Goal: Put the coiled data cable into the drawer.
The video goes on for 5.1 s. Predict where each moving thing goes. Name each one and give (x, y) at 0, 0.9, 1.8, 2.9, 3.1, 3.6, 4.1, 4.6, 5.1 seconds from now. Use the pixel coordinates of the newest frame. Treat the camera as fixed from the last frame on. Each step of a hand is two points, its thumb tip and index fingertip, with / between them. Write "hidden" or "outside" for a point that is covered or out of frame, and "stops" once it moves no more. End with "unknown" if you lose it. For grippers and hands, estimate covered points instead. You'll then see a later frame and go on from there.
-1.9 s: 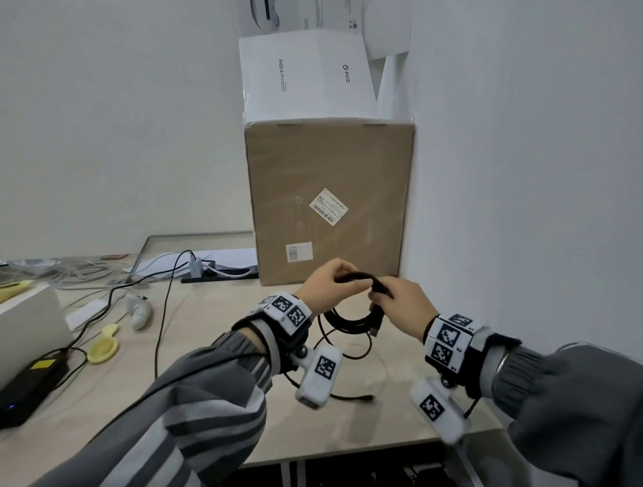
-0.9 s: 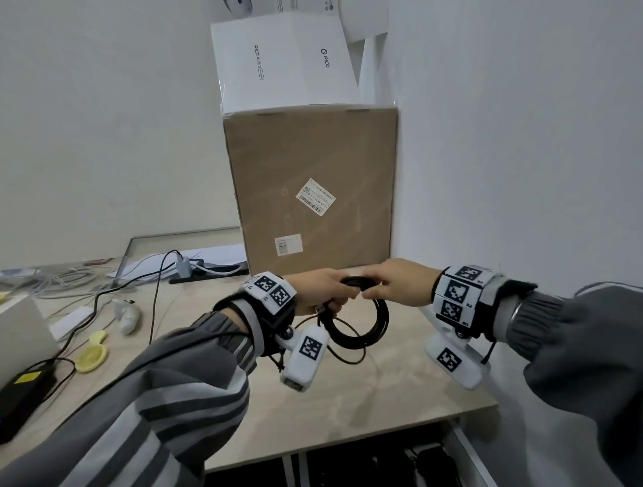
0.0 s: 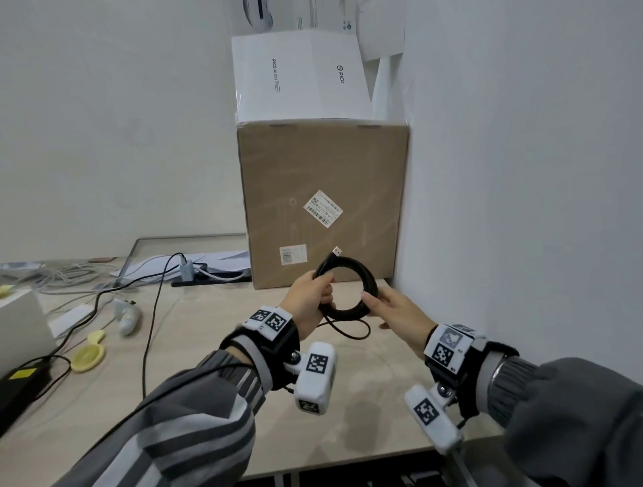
black coiled data cable: (346, 288) (313, 307) (339, 301) (315, 324) (327, 340) (338, 330) (335, 288) (317, 294) (328, 313)
left hand: (331, 274)/(333, 279) (306, 287)/(307, 294) (337, 289)/(336, 294) (316, 290)/(318, 302) (336, 302)/(340, 312) (339, 292)/(341, 299) (326, 287)/(332, 296) (292, 284)/(296, 288) (305, 290)/(316, 285)
right hand: (362, 294)/(360, 296) (366, 307)/(372, 311) (355, 281)/(362, 303) (361, 323)/(361, 326) (338, 306)/(344, 318) (345, 309)/(351, 324) (352, 287)/(349, 305) (342, 325)/(336, 341) (361, 310)/(361, 314)

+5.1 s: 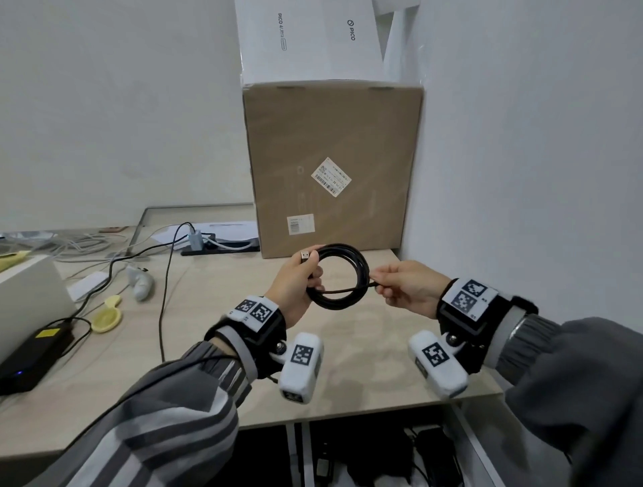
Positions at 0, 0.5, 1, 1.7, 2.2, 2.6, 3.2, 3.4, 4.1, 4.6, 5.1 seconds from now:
black coiled data cable: (337, 276) (318, 275) (319, 297) (289, 303) (247, 318) (255, 323) (320, 265) (334, 262) (341, 262) (335, 267) (319, 275)
white zip tie: hidden hidden hidden hidden hidden hidden (287, 255) (301, 256) (312, 274) (317, 269) (318, 260)
left hand: (315, 254)/(325, 249) (290, 263)/(297, 257) (297, 279)/(304, 272) (274, 294)/(277, 305) (119, 336)/(106, 334) (120, 349)/(113, 349) (280, 268)/(278, 271) (296, 270)/(294, 273) (299, 276)/(305, 281) (303, 274)/(305, 282) (306, 273)/(314, 277)
right hand: (369, 273)/(370, 277) (348, 287)/(355, 294) (346, 288)/(338, 303) (306, 302)/(296, 302) (270, 313)/(264, 312) (274, 320)/(268, 317) (334, 267)/(328, 261) (346, 265)/(340, 257) (352, 262)/(348, 249) (346, 265)/(343, 251) (329, 271)/(322, 253)

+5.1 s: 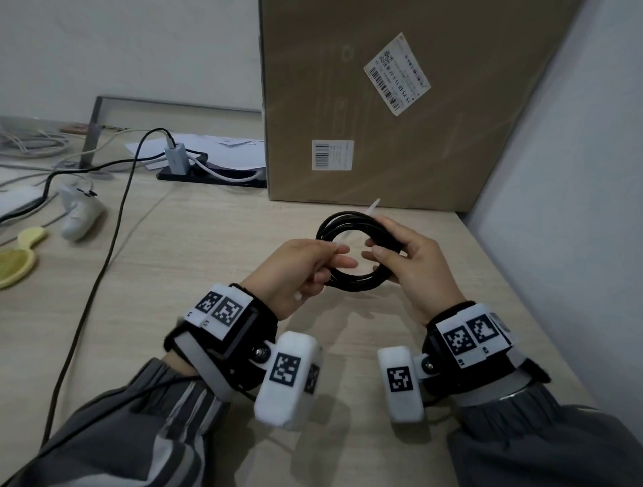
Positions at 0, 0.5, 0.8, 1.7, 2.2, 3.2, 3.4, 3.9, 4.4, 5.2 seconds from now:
black coiled data cable: (356, 251) (364, 244) (358, 238) (383, 278) (381, 277) (374, 284) stops
white zip tie: (358, 223) (368, 191) (360, 177) (401, 225) (400, 228) (378, 240) (379, 239) (378, 248) stops
left hand: (335, 244)/(346, 252) (353, 203)/(349, 221) (356, 210)/(359, 217) (390, 287)/(383, 290) (397, 240)/(395, 249) (359, 209)/(374, 213) (359, 209)/(375, 216) (363, 217)/(375, 226) (353, 208)/(370, 217) (358, 210)/(376, 218)
right hand: (375, 247)/(368, 212) (366, 254)/(361, 213) (369, 253)/(364, 222) (394, 238)/(386, 238) (402, 244)/(392, 248) (389, 243)/(392, 267) stops

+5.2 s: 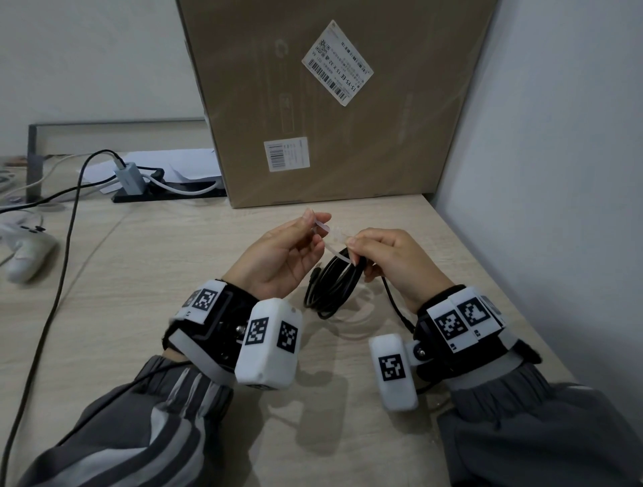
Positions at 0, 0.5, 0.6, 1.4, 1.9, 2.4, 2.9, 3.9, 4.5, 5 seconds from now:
white zip tie: (337, 245) (336, 249) (336, 251) (338, 257) (340, 256) (337, 256) (337, 255) (335, 256) (335, 260) (329, 255)
left hand: (310, 210)/(327, 217) (317, 216)/(331, 224) (318, 216)/(332, 225) (324, 217)/(338, 226) (324, 217)/(340, 225) (317, 218)/(335, 218) (313, 217)/(331, 217) (317, 219)/(336, 223) (337, 230)/(347, 246) (319, 235)/(320, 235)
right hand: (346, 239)/(353, 264) (347, 240)/(354, 266) (347, 241)/(356, 267) (348, 243)/(364, 267) (349, 243)/(364, 268) (349, 234)/(364, 264) (347, 234)/(364, 265) (348, 235)/(368, 266) (345, 231)/(353, 263) (323, 241)/(314, 232)

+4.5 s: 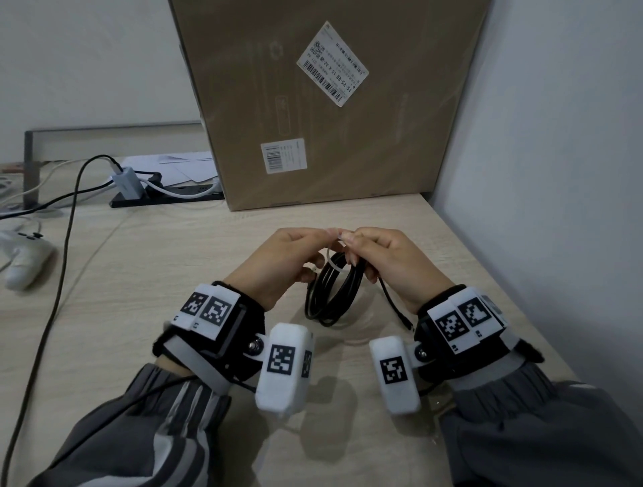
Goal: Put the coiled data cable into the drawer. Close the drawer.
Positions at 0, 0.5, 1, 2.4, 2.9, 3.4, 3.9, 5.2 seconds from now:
black coiled data cable: (335, 287) (329, 292) (323, 309) (429, 474) outside hidden hidden outside
white zip tie: (334, 261) (327, 256) hidden (439, 194) (530, 318) (549, 422) outside outside
left hand: (335, 230)/(345, 246) (316, 236)/(318, 236) (284, 221)/(271, 225) (267, 261)/(264, 270) (412, 397)/(447, 446) (330, 366)/(350, 398) (348, 464)/outside outside
right hand: (342, 232)/(352, 264) (321, 243)/(312, 233) (314, 245)/(314, 250) (440, 279)/(421, 261) (490, 330)/(504, 319) (506, 427)/(481, 387) (588, 481)/outside outside

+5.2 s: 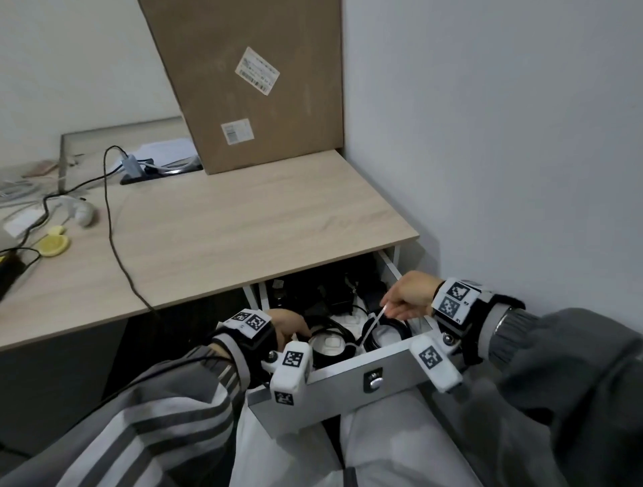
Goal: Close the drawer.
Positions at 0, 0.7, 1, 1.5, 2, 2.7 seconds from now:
black coiled data cable: (330, 343) (326, 357) (326, 357) (326, 357) hidden hidden
white desk drawer with lock: (347, 346) (347, 346) (347, 343) (344, 334) (341, 298) (328, 282)
left hand: (306, 337)/(306, 338) (309, 320)/(312, 319) (330, 371)/(332, 362) (332, 360)/(318, 323) (308, 292)/(286, 249) (293, 272)/(285, 253)
right hand: (388, 299)/(384, 307) (398, 335)/(404, 327) (395, 332)/(415, 341) (388, 320)/(391, 324) (379, 278)/(379, 279) (337, 280)/(338, 282)

